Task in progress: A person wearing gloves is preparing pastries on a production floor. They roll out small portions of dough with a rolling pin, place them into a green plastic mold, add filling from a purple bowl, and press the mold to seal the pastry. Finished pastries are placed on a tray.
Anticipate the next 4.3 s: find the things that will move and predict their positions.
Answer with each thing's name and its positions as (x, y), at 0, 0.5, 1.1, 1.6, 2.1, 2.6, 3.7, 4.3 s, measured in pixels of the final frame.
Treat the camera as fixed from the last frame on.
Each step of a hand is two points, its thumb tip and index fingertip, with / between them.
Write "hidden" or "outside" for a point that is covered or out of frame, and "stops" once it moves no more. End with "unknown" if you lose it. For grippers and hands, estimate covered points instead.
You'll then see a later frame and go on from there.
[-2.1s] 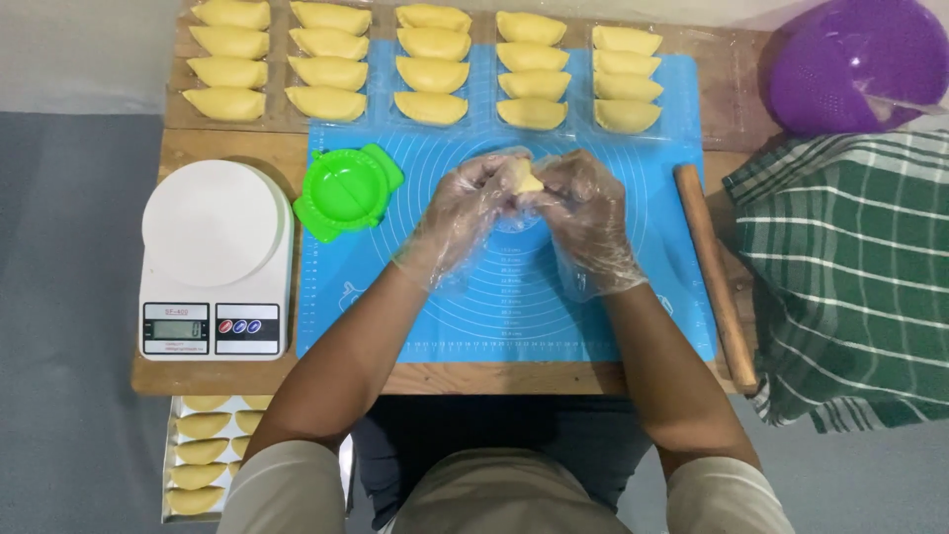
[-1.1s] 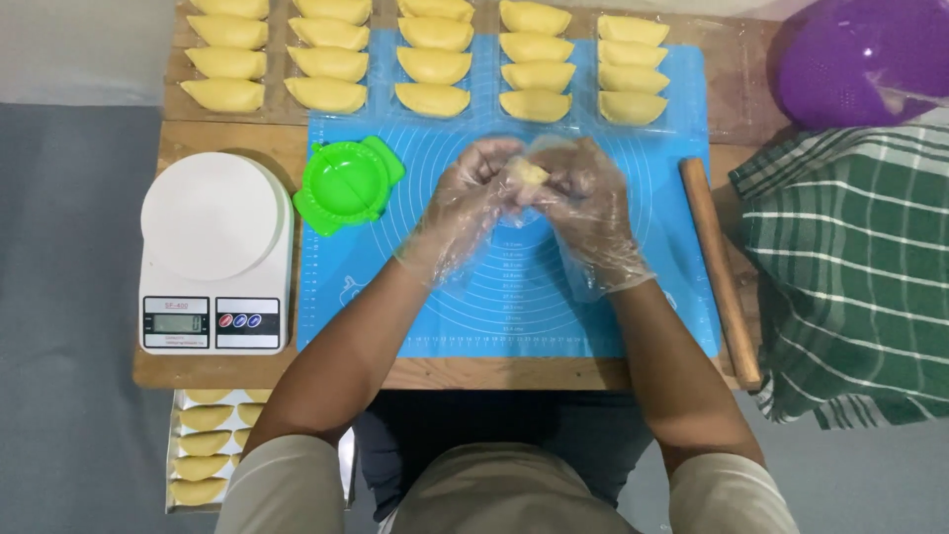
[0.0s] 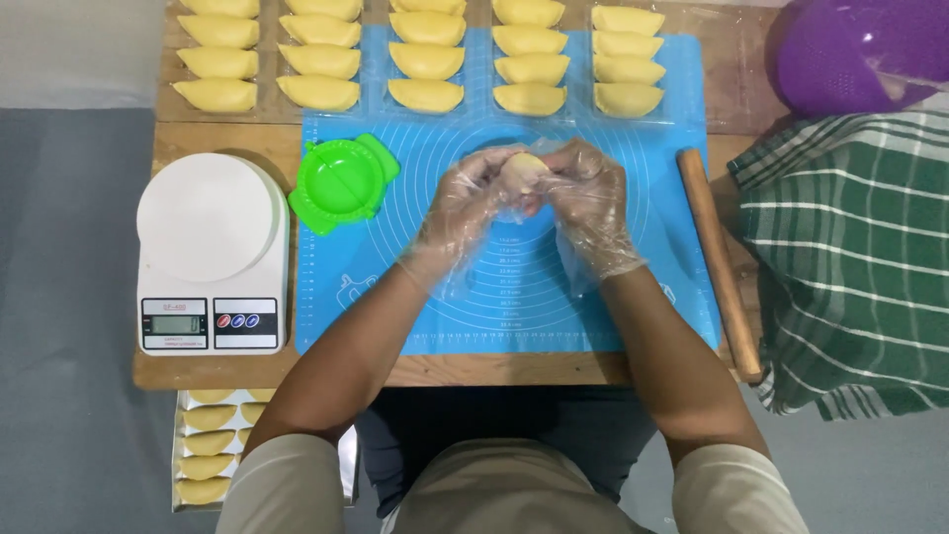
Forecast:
left hand: (517, 169)/(521, 155) (518, 170)/(514, 150) (503, 156)/(501, 138) (510, 164)/(503, 136) (498, 163)/(500, 146) (518, 174)/(508, 152) (512, 161)/(505, 150) (529, 177)/(529, 163)

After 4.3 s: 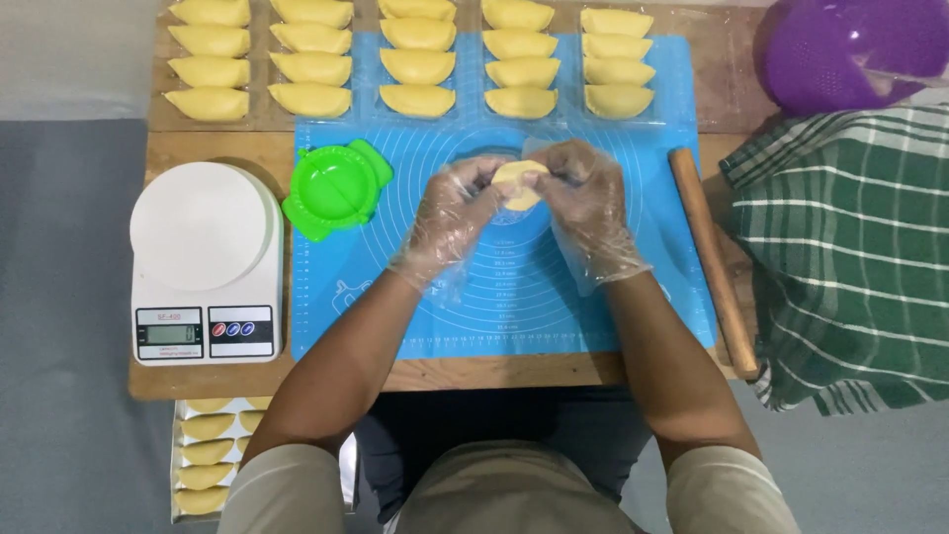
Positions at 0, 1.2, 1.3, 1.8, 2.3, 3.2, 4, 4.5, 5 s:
yellow dough piece: (519, 184) (505, 191) (509, 184) (509, 177) (509, 175) (518, 177) (506, 177) (505, 184) (498, 179)
left hand: (520, 180)/(520, 166) (517, 176)/(513, 156) (521, 186)/(506, 149) (509, 177)/(492, 150) (502, 168)/(490, 154) (508, 174)/(502, 153) (506, 173)/(503, 158) (512, 181)/(510, 163) (486, 154)/(489, 152)
right hand: (523, 168)/(533, 157) (509, 181)/(517, 162) (525, 168)/(528, 165) (523, 167)/(529, 162) (517, 176)/(524, 166) (524, 162)/(531, 163) (522, 164)/(524, 162) (512, 174)/(522, 156) (516, 178)/(518, 164)

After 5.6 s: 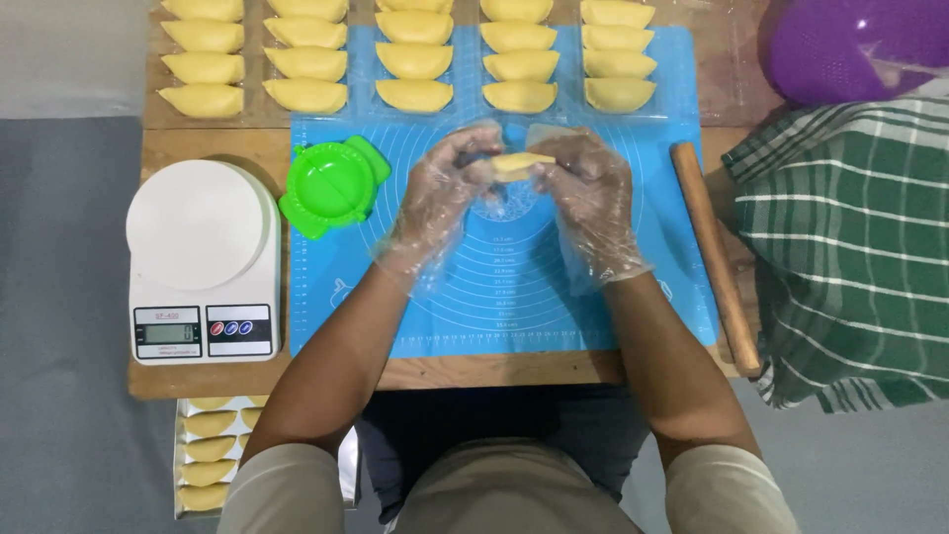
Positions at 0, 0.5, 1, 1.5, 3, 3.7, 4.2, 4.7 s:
yellow dough piece: (516, 166) (502, 172) (508, 181) (503, 180) (500, 186) (503, 182) (512, 208) hidden
left hand: (479, 157)/(499, 138) (489, 160)/(485, 147) (515, 191)/(506, 165) (500, 171)/(488, 152) (499, 174)/(483, 157) (499, 170)/(495, 163) (488, 205)/(478, 198) (598, 205)/(610, 131)
right hand: (527, 163)/(539, 158) (512, 180)/(519, 167) (517, 163)/(520, 168) (511, 181)/(519, 167) (502, 191)/(512, 172) (508, 188)/(518, 166) (540, 190)/(546, 174) (716, 252)/(742, 234)

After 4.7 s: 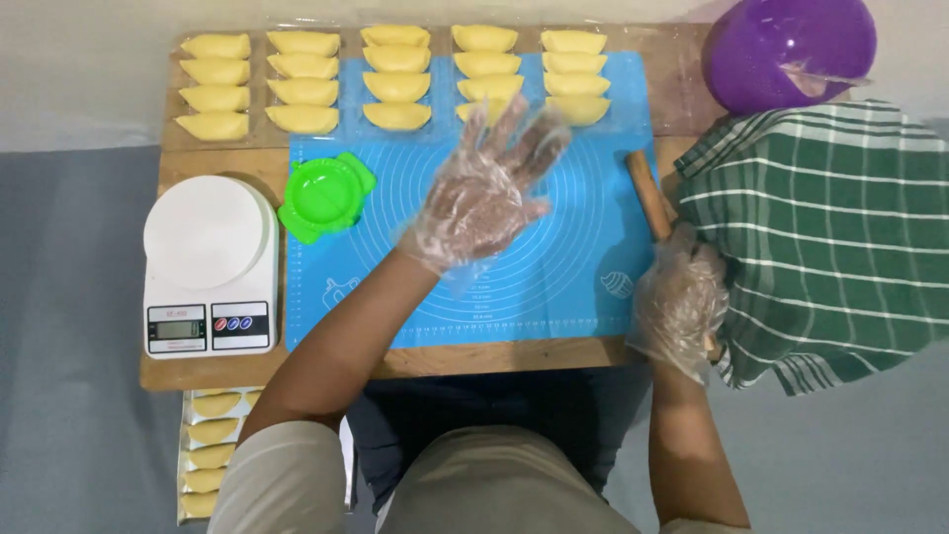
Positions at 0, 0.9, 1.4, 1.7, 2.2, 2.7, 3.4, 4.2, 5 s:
wooden rolling pin: (675, 257) (649, 254) (485, 198) (501, 214) (503, 251) (501, 201) (498, 198) (492, 197) (497, 227)
left hand: (553, 204)/(556, 139) (519, 180)/(528, 124) (460, 187)/(454, 138) (455, 217)/(450, 176) (455, 254)/(454, 233) (456, 182)/(439, 130) (452, 187)/(448, 140) (445, 203)/(440, 161) (438, 278)/(440, 224)
right hand: (664, 244)/(685, 226) (631, 251)/(652, 237) (496, 187)/(514, 162) (512, 221)/(539, 166) (541, 263)/(543, 237) (527, 182)/(563, 148) (529, 177)/(566, 140) (523, 198)/(534, 153) (522, 249)/(536, 191)

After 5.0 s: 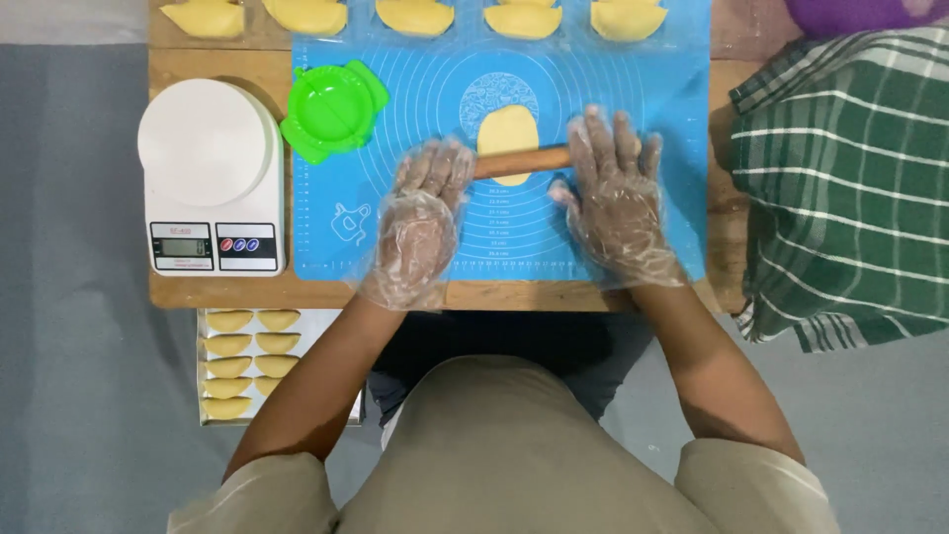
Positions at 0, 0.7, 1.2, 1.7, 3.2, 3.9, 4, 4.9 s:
yellow dough piece: (507, 144) (507, 144) (507, 144) (507, 144) (516, 159) (517, 161) (520, 148) (515, 156)
wooden rolling pin: (526, 160) (534, 122) (533, 178) (542, 134) (661, 195) (694, 169) (694, 169) (549, 148)
left hand: (458, 214)/(464, 154) (486, 135)/(475, 105) (481, 208)/(490, 150) (490, 119)/(490, 70) (518, 134)/(525, 97) (490, 151)/(489, 148) (489, 146)/(481, 149) (505, 117)/(509, 58)
right hand: (550, 187)/(573, 120) (578, 138)/(578, 92) (566, 224)/(585, 173) (573, 154)/(601, 102) (691, 225)/(696, 206) (545, 158)/(560, 129) (553, 136)/(567, 108) (545, 153)/(558, 110)

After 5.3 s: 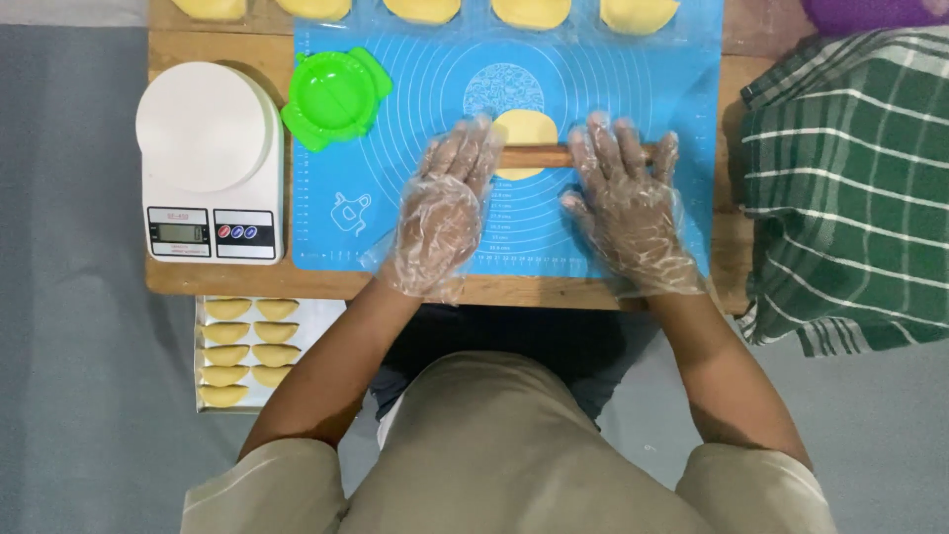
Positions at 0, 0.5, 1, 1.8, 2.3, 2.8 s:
wooden rolling pin: (546, 156) (554, 154) (556, 139) (553, 166) (534, 157) (520, 174)
left hand: (478, 177)/(499, 134) (489, 177)/(492, 131) (504, 145)/(511, 105) (514, 114)/(499, 133) (457, 140)/(479, 90) (409, 161)/(423, 121)
right hand: (564, 193)/(574, 133) (600, 154)/(603, 130) (579, 168)/(613, 100) (601, 199)/(604, 172) (562, 201)/(583, 145) (581, 188)/(579, 147)

